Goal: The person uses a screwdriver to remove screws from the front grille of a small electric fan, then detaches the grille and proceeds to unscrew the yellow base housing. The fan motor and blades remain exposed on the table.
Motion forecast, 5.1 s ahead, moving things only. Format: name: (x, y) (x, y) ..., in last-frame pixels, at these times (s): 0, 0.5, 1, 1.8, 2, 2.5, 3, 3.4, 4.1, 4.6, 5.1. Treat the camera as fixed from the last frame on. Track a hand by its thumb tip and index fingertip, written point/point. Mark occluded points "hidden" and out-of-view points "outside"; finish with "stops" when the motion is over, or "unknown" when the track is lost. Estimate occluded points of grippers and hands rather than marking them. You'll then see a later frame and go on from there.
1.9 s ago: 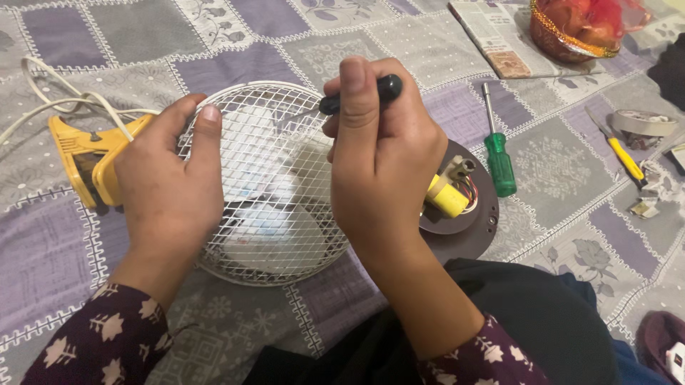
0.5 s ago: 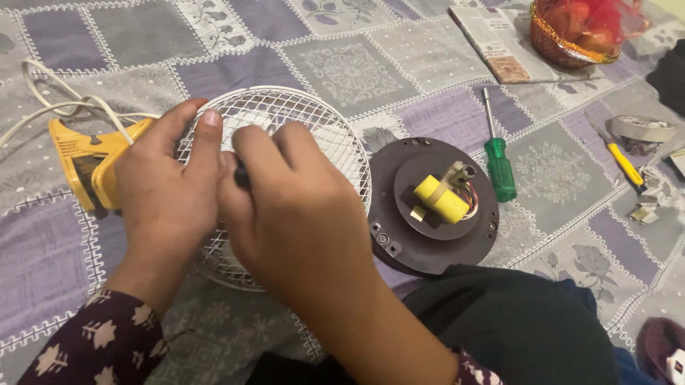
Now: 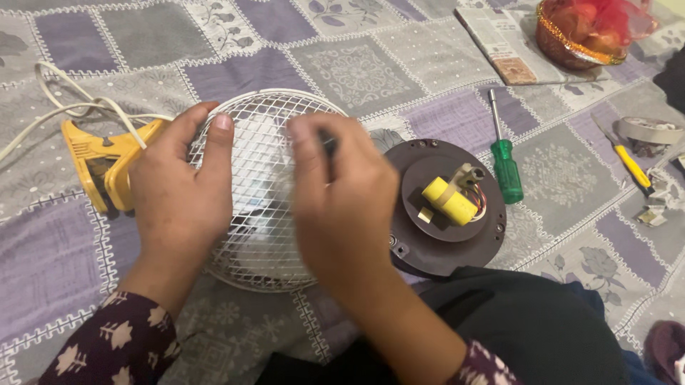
black-handled screwdriver: (324, 141) (325, 123) (328, 127) (317, 150) (304, 132) (313, 123) (324, 130) (300, 170) (297, 148) (301, 129) (318, 140)
right hand: (297, 125)/(299, 123) (366, 85)/(325, 109) (356, 92)/(324, 115) (285, 125)/(289, 134) (321, 112)/(298, 123) (345, 81)/(309, 113) (364, 81)/(325, 119) (321, 143)/(295, 156) (327, 114)/(293, 142) (337, 75)/(301, 124) (332, 98)/(318, 132)

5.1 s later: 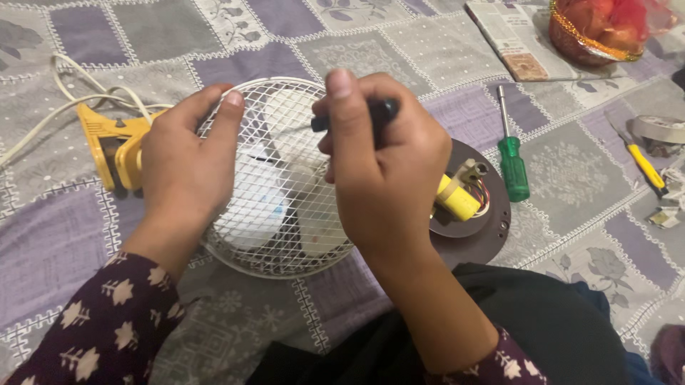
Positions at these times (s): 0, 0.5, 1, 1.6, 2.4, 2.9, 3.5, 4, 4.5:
black-handled screwdriver: (322, 123) (276, 139) (288, 119) (282, 155) (290, 184) (282, 167) (273, 156) (274, 171) (288, 163)
left hand: (236, 97)/(224, 92) (239, 94)/(232, 86) (237, 100)/(239, 89) stops
right hand: (336, 79)/(322, 116) (274, 116)/(270, 135) (293, 55)/(281, 114) (294, 112)/(284, 142) (254, 162)/(261, 174) (232, 153)/(241, 158) (276, 111)/(270, 149) (288, 137)/(276, 165) (247, 145)/(254, 179)

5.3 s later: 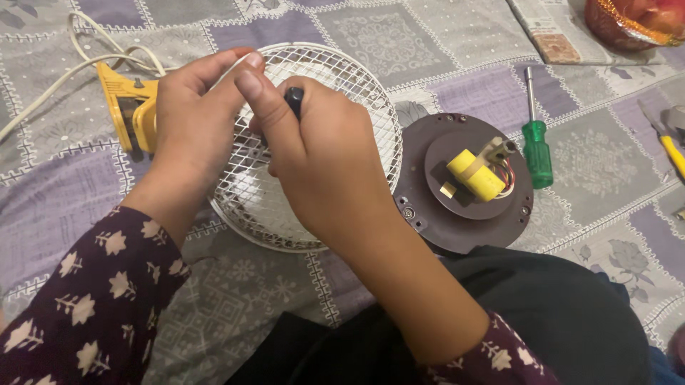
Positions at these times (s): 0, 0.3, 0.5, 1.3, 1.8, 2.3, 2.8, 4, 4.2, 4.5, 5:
black-handled screwdriver: (292, 102) (311, 123) (321, 126) (322, 139) (322, 146) (313, 199) (313, 166) (366, 112) (316, 116) (322, 110) (331, 101)
right hand: (242, 75)/(262, 136) (327, 54)/(305, 114) (343, 58)/(317, 117) (218, 105)/(272, 143) (322, 78)/(317, 140) (329, 208)/(319, 198) (293, 179)/(308, 176) (341, 97)/(343, 89) (308, 112)/(315, 106) (289, 126)/(302, 130) (332, 70)/(321, 96)

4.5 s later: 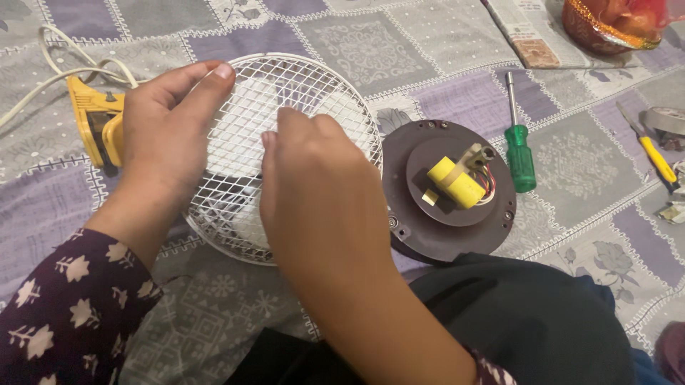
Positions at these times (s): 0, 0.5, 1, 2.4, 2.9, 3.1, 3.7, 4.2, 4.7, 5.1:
black-handled screwdriver: (301, 119) (311, 110) (364, 100) (279, 121) (392, 85) (427, 80) (408, 110) (392, 118) (381, 124) (414, 102)
left hand: (227, 69)/(231, 67) (225, 70)/(229, 66) (228, 69)/(231, 64) (232, 74)/(233, 71) (232, 76)/(235, 74) (230, 74)/(234, 73) (238, 74)/(255, 56) stops
right hand: (267, 136)/(281, 140) (310, 79)/(301, 105) (328, 65)/(332, 102) (276, 67)/(263, 117) (416, 18)/(381, 72) outside/(422, 61) (416, 69)/(410, 111) (362, 41)/(390, 104) (412, 101)/(374, 111) (436, 59)/(409, 93)

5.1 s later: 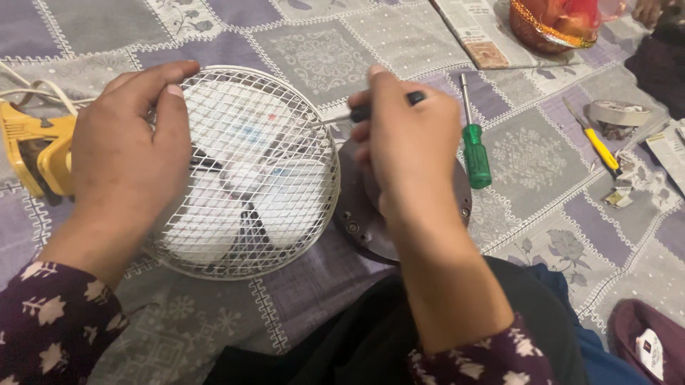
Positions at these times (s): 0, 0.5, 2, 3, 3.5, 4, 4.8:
black-handled screwdriver: (362, 112) (356, 80) (299, 97) (266, 30) (246, 22) (312, 55) (403, 42)
right hand: (378, 70)/(357, 104) (384, 45)/(350, 67) (254, 73)/(286, 89) (213, 20)/(238, 15) (244, 40)/(254, 15) (289, 52)/(323, 27) (394, 21)/(396, 25)

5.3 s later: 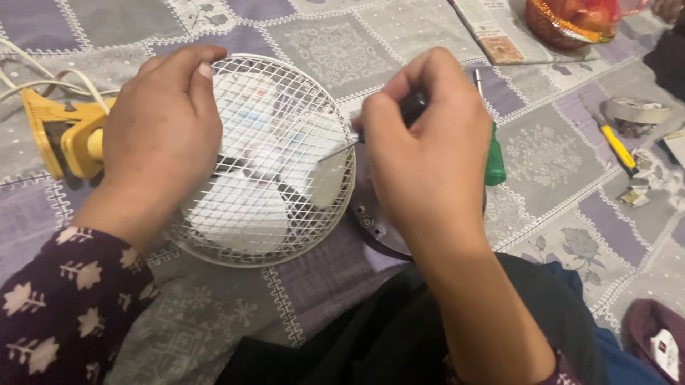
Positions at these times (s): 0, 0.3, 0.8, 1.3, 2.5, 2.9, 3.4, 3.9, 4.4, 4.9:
black-handled screwdriver: (364, 135) (380, 158) (359, 172) (308, 229) (349, 174) (366, 176) (391, 178) (339, 161) (324, 161) (384, 132)
right hand: (383, 96)/(389, 102) (403, 110)/(395, 110) (375, 132)/(354, 136) (276, 266)/(277, 244) (335, 191)/(333, 189) (323, 205)/(330, 199) (380, 180)/(382, 174) (343, 149)/(349, 139) (327, 164)/(334, 160) (393, 112)/(384, 115)

